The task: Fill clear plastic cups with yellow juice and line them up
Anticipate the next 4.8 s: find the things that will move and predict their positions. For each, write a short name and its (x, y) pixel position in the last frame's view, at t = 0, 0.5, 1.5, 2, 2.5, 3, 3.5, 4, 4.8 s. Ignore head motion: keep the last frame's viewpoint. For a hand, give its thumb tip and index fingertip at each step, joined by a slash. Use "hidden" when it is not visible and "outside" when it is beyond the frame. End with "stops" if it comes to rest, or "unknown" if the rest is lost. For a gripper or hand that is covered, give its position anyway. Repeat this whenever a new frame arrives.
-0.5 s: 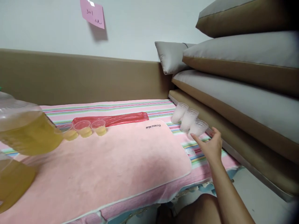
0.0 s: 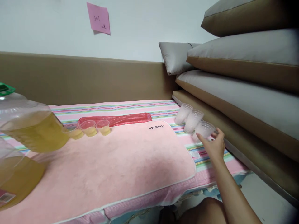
stack of clear plastic cups: (203, 131) (174, 123) (121, 150) (120, 151) (120, 151) (120, 152) (119, 152) (132, 140) (155, 129)
empty clear plastic cup: hidden hidden hidden hidden hidden hidden hidden (102, 143) (111, 162)
right hand: (197, 133)/(216, 128) (168, 131)/(185, 115) (124, 158)/(132, 140) (131, 156)/(127, 143) (131, 156)/(126, 147) (131, 155)/(126, 148) (130, 155)/(126, 148) (137, 146)/(139, 135) (153, 137)/(169, 124)

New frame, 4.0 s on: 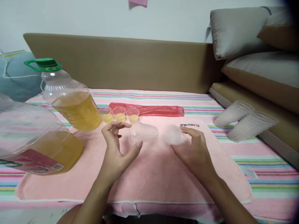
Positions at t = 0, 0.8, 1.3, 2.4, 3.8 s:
stack of clear plastic cups: (174, 136) (208, 127) (278, 140) (267, 144) (270, 148)
empty clear plastic cup: (143, 134) (148, 156) (150, 154) (150, 154) (149, 157)
left hand: (138, 142)/(123, 126) (148, 165)/(144, 138) (151, 162)/(145, 137) (130, 135)/(136, 141) (117, 129)/(120, 127)
right hand: (175, 143)/(182, 131) (198, 136)/(226, 124) (255, 141)/outside (252, 146)/outside (148, 168)/(161, 142)

